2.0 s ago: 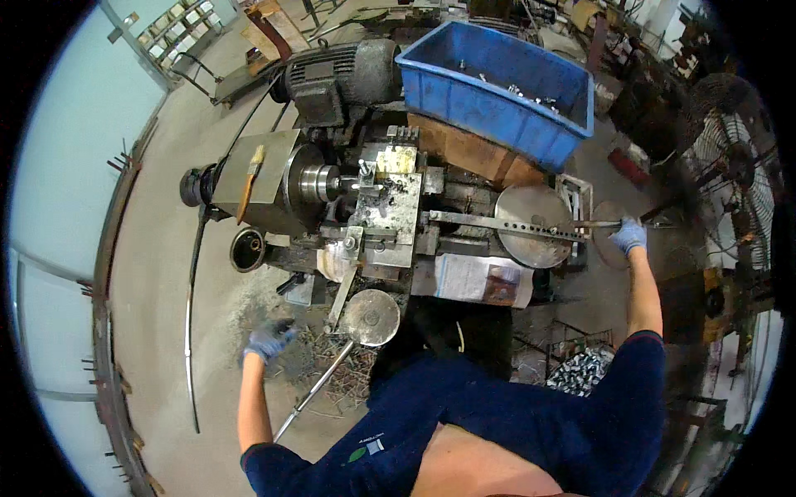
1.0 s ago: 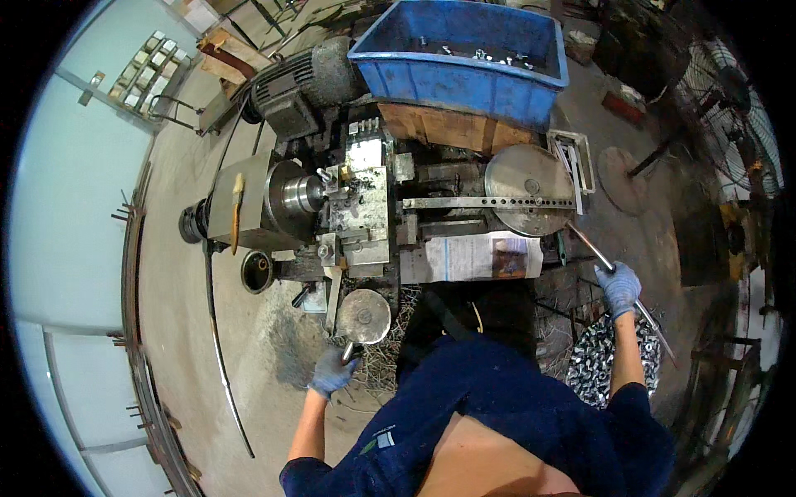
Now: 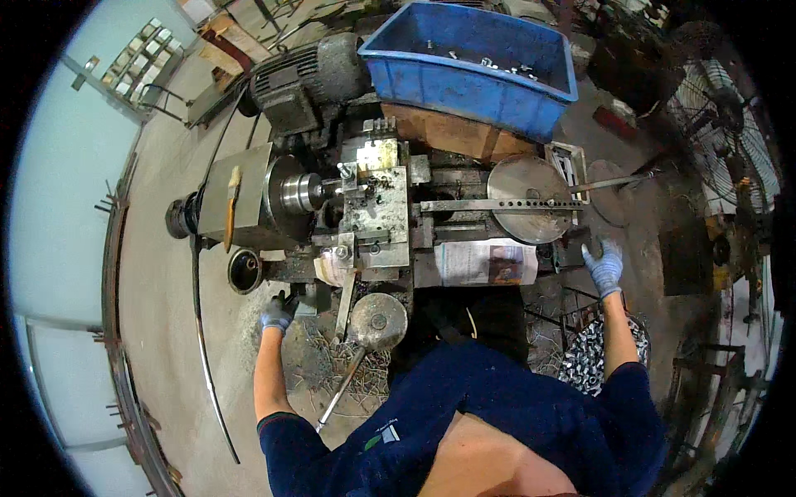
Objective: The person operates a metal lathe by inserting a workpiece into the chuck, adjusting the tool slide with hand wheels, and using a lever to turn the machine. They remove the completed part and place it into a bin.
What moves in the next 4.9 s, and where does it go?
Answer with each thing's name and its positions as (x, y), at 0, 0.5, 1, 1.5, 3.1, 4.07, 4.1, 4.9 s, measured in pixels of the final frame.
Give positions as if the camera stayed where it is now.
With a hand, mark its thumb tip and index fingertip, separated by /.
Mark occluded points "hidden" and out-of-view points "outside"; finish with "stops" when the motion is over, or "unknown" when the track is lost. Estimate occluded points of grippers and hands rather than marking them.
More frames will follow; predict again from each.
long curved chuck lever: (201, 342) (201, 342) (202, 348) (204, 355) (215, 311) (207, 322) (209, 327) (222, 364)
left hand: (295, 302)/(282, 296) (305, 297)/(298, 296) (210, 323)/(203, 316) (205, 358)/(214, 371) (227, 328)/(228, 331) (221, 341)/(221, 343) (223, 344)/(222, 345) (237, 361)/(238, 361)
right hand: (583, 248)/(602, 236) (576, 221)/(584, 214) (351, 211)/(349, 184) (324, 210)/(328, 182) (645, 177)/(644, 176) (625, 285)/(629, 283) (631, 282)/(630, 285) (309, 225)/(321, 195)

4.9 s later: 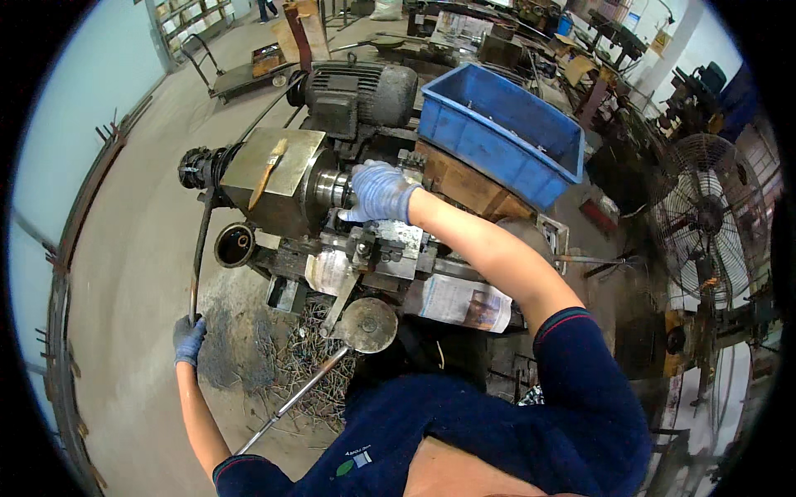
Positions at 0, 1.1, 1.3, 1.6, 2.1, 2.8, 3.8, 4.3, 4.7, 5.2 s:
steel carriage feed lever: (597, 261) (597, 261) (597, 261) (597, 261) (597, 261) (597, 261) (598, 301) (578, 347) (594, 315) (590, 255)
steel cross-slide lever with disc: (298, 396) (298, 396) (298, 396) (298, 396) (298, 396) (298, 396) (314, 373) (309, 372) (310, 374) (304, 385)
long curved chuck lever: (193, 311) (193, 307) (194, 304) (183, 299) (173, 300) (174, 307) stops
lathe tool slide: (396, 239) (396, 239) (396, 239) (396, 239) (396, 239) (396, 239) (395, 224) (399, 221) (398, 224) (398, 232)
left hand: (202, 317)/(201, 319) (202, 311)/(194, 314) (202, 311)/(195, 314) (185, 308)/(180, 310) (173, 316)/(171, 313) (271, 297)/(263, 293) (330, 376)/(318, 369) (326, 374)/(312, 374) (328, 376)/(316, 373) (276, 303)/(266, 297)
right hand: (346, 217)/(365, 197) (319, 188)/(348, 182) (317, 174)/(337, 177) (319, 156)/(326, 165) (322, 175)/(340, 188) (472, 211)/(479, 205) (581, 299)/(593, 297) (561, 339)/(572, 344) (579, 308)/(589, 306) (557, 286)/(578, 272)

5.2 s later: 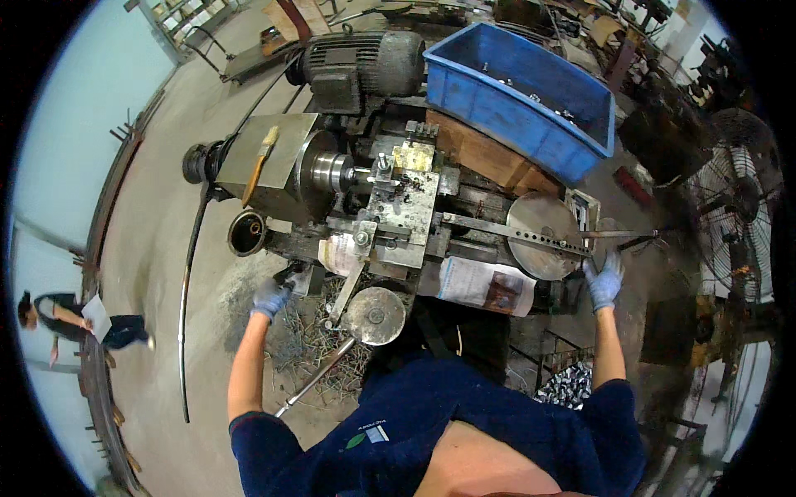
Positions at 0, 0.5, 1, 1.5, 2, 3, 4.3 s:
long curved chuck lever: (183, 304) (183, 304) (183, 304) (189, 305) (209, 315) (206, 238) (206, 277)
small black switch handle: (281, 278) (301, 272) hidden hidden hidden hidden hidden
left hand: (292, 288)/(284, 282) (305, 272)/(296, 273) (246, 265)/(243, 258) (194, 307)/(188, 315) (222, 317)/(218, 327) (216, 283)/(216, 292) (204, 294)/(203, 293)
right hand: (586, 265)/(610, 251) (586, 304)/(593, 305) (396, 198)/(409, 169) (346, 191)/(361, 174) (350, 201)/(358, 174) (635, 220)/(640, 218) (643, 355)/(633, 349)

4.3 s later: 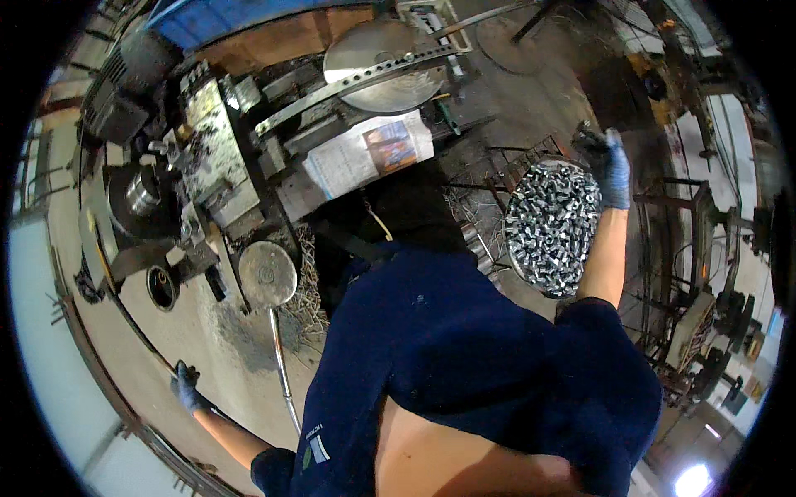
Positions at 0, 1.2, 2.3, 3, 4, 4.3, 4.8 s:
steel carriage feed lever: (495, 12) (495, 12) (495, 12) (502, 22) (544, 128) (505, 30) (503, 18)
steel cross-slide lever with disc: (281, 367) (281, 367) (281, 367) (281, 367) (281, 335) (282, 334) (280, 360)
long curved chuck lever: (159, 357) (190, 390) (164, 387) stops
lathe tool slide: (218, 155) (218, 155) (218, 155) (238, 151) (218, 155) (214, 158) (215, 163)
small metal workpiece: (583, 129) (159, 167) (178, 166) stops
left hand: (180, 362)/(181, 361) (208, 379)/(209, 383) (224, 278)/(219, 275) (265, 336)/(256, 322) (297, 328)/(289, 332) (301, 326)/(294, 323) (219, 289)/(209, 287)
right hand: (602, 131)/(585, 128) (144, 216)/(157, 177) (376, 56)/(389, 41) (498, 39)/(506, 16) (513, 114)/(532, 111) (496, 33)/(513, 20) (479, 97)/(498, 77)

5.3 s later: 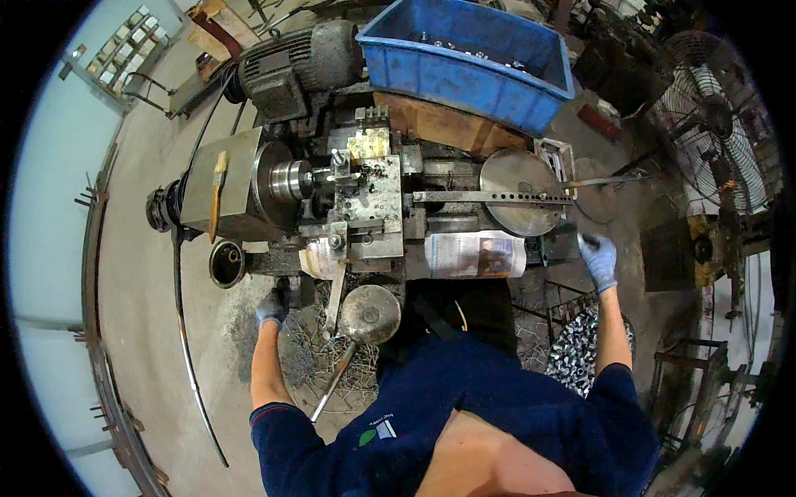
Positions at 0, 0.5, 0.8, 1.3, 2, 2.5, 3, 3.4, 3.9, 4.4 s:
long curved chuck lever: (184, 345) (185, 332) (199, 356) (201, 351) (192, 317) (187, 297) (174, 318) (210, 370) stops
small metal workpiece: hidden hidden hidden hidden hidden hidden (578, 299) (492, 237) (369, 249) (349, 256)
left hand: (288, 292)/(281, 294) (180, 312)/(176, 306) (203, 359)/(205, 371) (216, 342)/(216, 343) (205, 338)/(203, 335) (201, 329)/(204, 332) (191, 333)/(190, 332) (280, 261)/(294, 247) (352, 239)/(373, 236) (349, 243)/(342, 248)
right hand: (578, 235)/(587, 235) (323, 213)/(331, 178) (310, 215)/(309, 192) (307, 212)/(312, 182) (540, 62)/(557, 50) (587, 299)/(595, 304) (577, 300)/(590, 301) (499, 280)/(495, 252) (387, 312)/(374, 273) (364, 308)/(342, 290)

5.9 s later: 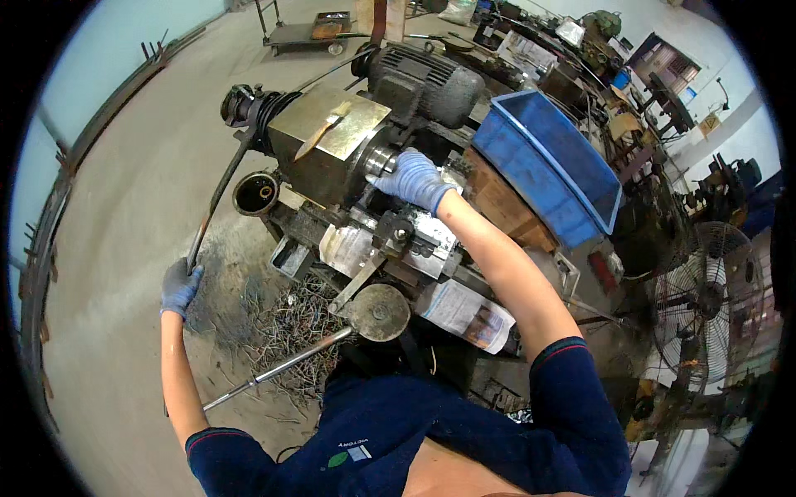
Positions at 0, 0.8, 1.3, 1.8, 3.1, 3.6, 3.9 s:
steel carriage feed lever: (595, 311) (595, 311) (595, 311) (595, 311) (592, 321) (560, 391) (558, 390)
steel cross-slide lever with disc: (284, 367) (284, 367) (284, 367) (284, 367) (284, 367) (300, 340) (302, 339)
long curved chuck lever: (195, 248) (173, 237) (162, 224) (177, 241) (188, 238) stops
lathe tool slide: (425, 236) (425, 236) (425, 236) (425, 236) (395, 220) stops
small metal workpiece: (391, 165) (401, 182) stops
left hand: (199, 270)/(190, 269) (169, 250)/(167, 247) (154, 238)/(155, 231) (173, 250)/(167, 253) (305, 305)/(305, 295) (319, 347)/(307, 340) (321, 346)/(311, 338)
right hand: (367, 183)/(389, 175) (374, 147)/(385, 158) (383, 152)/(396, 169) (481, 193)/(487, 188) (581, 329)/(598, 319) (549, 369)/(555, 378) (547, 372)/(556, 378)

